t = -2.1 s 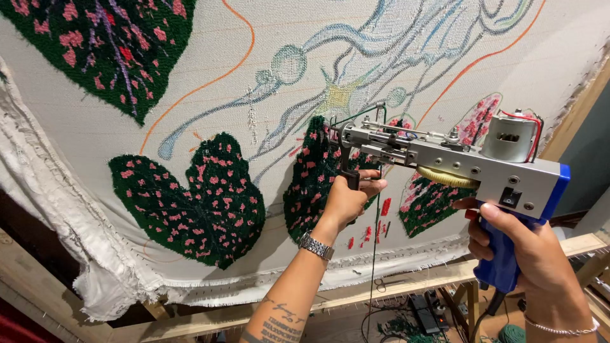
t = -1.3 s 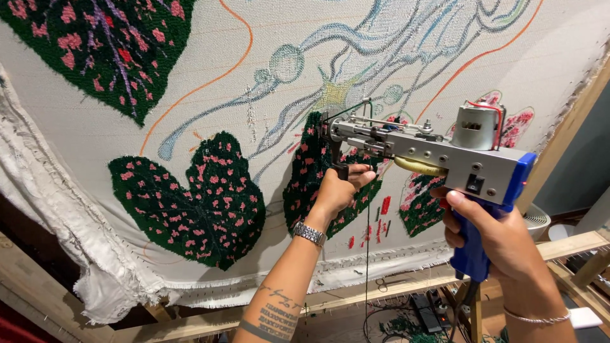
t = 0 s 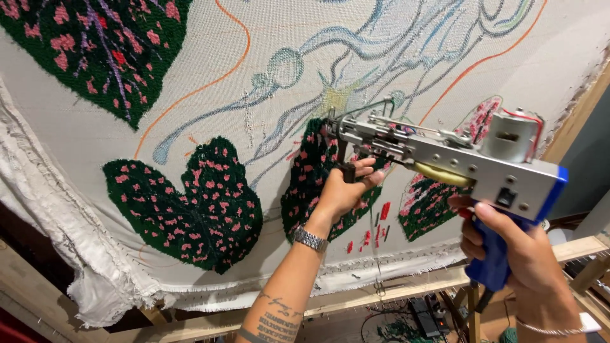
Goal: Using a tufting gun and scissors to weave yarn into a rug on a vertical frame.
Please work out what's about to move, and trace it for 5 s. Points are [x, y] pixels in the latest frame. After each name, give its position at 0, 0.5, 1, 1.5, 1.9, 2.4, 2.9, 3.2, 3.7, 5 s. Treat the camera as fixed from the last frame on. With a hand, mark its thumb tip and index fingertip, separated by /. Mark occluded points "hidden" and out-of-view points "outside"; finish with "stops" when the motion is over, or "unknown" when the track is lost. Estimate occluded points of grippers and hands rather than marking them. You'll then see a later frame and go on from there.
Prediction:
silver and blue tufting gun: [456, 165] [486, 178] [480, 185] [481, 183] [465, 175] [456, 169] [435, 162] [431, 163] [440, 156] [479, 182]
left hand: [381, 176]/[374, 161] [398, 187]/[400, 173] [397, 187]/[402, 185] [393, 184]/[401, 189] [375, 196]/[383, 199] [387, 186]/[377, 197] [374, 172]/[369, 182] [369, 172]/[368, 172] [374, 165]/[371, 158] [388, 191]/[398, 190]
right hand: [482, 208]/[461, 204] [516, 226]/[489, 216] [505, 232]/[476, 227] [508, 231]/[481, 218] [493, 223]/[472, 221] [481, 214]/[462, 213] [449, 207]/[435, 207] [445, 207]/[432, 212] [456, 201]/[438, 201] [507, 231]/[469, 222]

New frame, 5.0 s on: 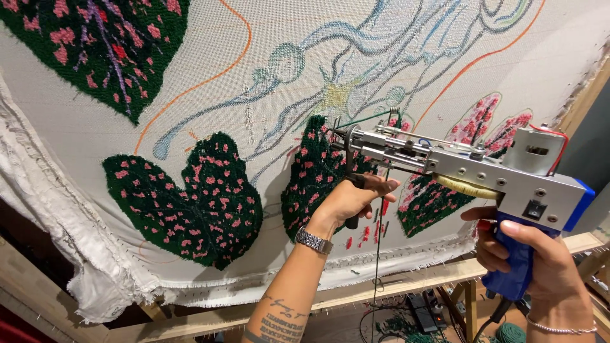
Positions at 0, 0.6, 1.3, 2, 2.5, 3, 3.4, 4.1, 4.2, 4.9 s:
silver and blue tufting gun: [478, 176] [444, 186] [293, 215] hidden hidden [303, 236] [320, 209] [324, 211] stops
small metal scissors: [385, 284] [385, 284] hidden hidden hidden [370, 127] [350, 94] [338, 113] [333, 113] [332, 112]
left hand: [387, 186]/[397, 184] [352, 194]/[369, 194] [240, 251]/[245, 254] unknown
right hand: [507, 226]/[468, 217] [519, 211]/[468, 204] [420, 190]/[421, 197] [346, 257]/[347, 256] unknown

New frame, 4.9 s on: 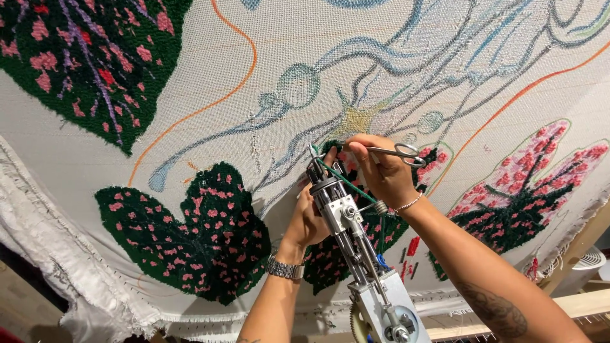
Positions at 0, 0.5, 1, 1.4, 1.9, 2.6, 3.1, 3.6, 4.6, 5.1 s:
silver and blue tufting gun: [376, 288] [371, 275] [372, 275] [372, 278] [375, 277] [379, 278] [378, 274] stops
small metal scissors: [389, 152] [389, 153] [374, 155] [385, 150] [393, 150] [394, 148] [391, 146] [380, 148] stops
left hand: [311, 184]/[333, 160] [320, 183]/[330, 168] [326, 183]/[336, 182] [322, 183]/[336, 184] [337, 202]/[338, 185] [332, 190]/[344, 183] [335, 192]/[343, 177] [326, 183]/[340, 173] [338, 190]/[344, 176] [327, 181]/[343, 173]
right hand: [354, 150]/[350, 144] [350, 147]/[347, 143] [342, 145]/[341, 144] [351, 145]/[347, 143] [360, 143]/[353, 142] [360, 144]/[353, 141] [352, 142]/[349, 143] [345, 140]/[345, 138] [352, 140]/[349, 141] [350, 140]/[348, 139]

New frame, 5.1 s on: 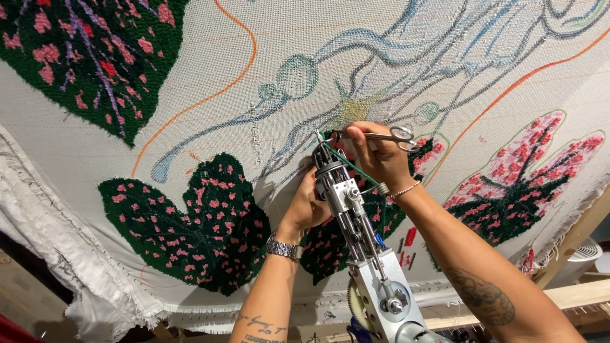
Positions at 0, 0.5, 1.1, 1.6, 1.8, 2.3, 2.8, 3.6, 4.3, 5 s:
silver and blue tufting gun: [375, 264] [369, 270] [368, 280] [374, 272] [374, 287] [362, 305] [369, 284] [360, 299] [367, 295] [366, 325]
small metal scissors: [383, 137] [389, 139] [399, 145] [390, 140] [408, 133] [392, 154] [396, 157] [401, 153] [376, 162] [410, 308]
left hand: [327, 174]/[343, 166] [327, 180]/[340, 152] [319, 183]/[338, 153] [330, 180]/[342, 168] [324, 188]/[333, 150] [314, 191]/[316, 156] [326, 189]/[335, 167] [317, 213]/[320, 170] [333, 202]/[335, 173] [287, 246]/[300, 230]
right hand: [351, 132]/[349, 131] [356, 134]/[350, 132] [365, 137]/[358, 135] [356, 137]/[353, 137] [371, 130]/[360, 132] [353, 146]/[349, 141] [355, 148]/[350, 144] [360, 144]/[352, 142] [347, 151]/[345, 146] [414, 313]/[409, 306]

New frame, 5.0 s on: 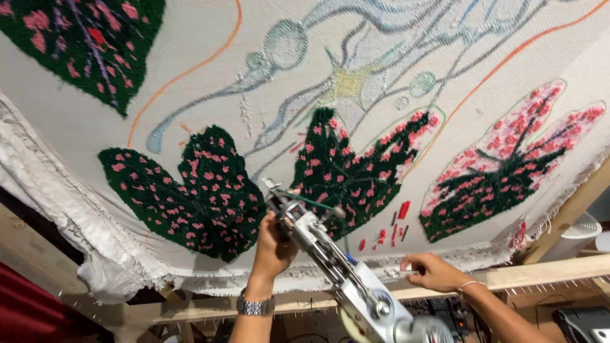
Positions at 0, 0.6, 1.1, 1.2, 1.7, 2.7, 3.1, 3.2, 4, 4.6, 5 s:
silver and blue tufting gun: [360, 286] [343, 269] [344, 254] [339, 250] [377, 234] [500, 255] [500, 255] [497, 252] [498, 245] [503, 251] [495, 211]
small metal scissors: [404, 272] hidden hidden hidden outside stops
left hand: [283, 212]/[297, 198] [265, 260]/[262, 248] [267, 248]/[263, 247] [263, 250]/[255, 249] [296, 248]/[286, 248] [404, 253]/[402, 242] [395, 251]/[400, 241] [394, 250]/[398, 239] [389, 245]/[397, 239] [400, 257]/[399, 254] [387, 228]/[396, 219]
right hand: [410, 279]/[405, 273] [423, 333]/[421, 323] [400, 329]/[398, 317] [402, 326]/[399, 315] [471, 307]/[429, 278] [555, 310]/[528, 299] [562, 311]/[532, 291] [561, 308]/[529, 281] [560, 303]/[511, 297] [567, 310]/[514, 298] [568, 271]/[507, 263]

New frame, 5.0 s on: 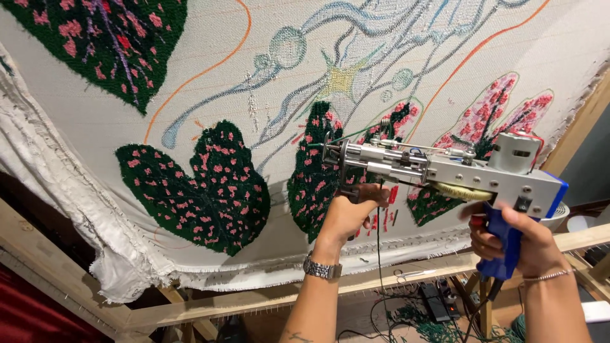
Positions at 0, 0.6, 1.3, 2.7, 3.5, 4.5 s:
silver and blue tufting gun: [457, 178] [465, 173] [465, 166] [419, 161] [415, 155] [471, 164]
left hand: [378, 200]/[384, 193] [380, 196]/[390, 194] [397, 176]/[390, 183] [373, 164]/[370, 172] [370, 157]/[367, 151] [397, 173]/[402, 165]
right hand: [511, 215]/[471, 221] [520, 206]/[467, 208] [513, 209]/[478, 207] [438, 195]/[440, 198] [434, 187]/[434, 190] [517, 208]/[492, 190]

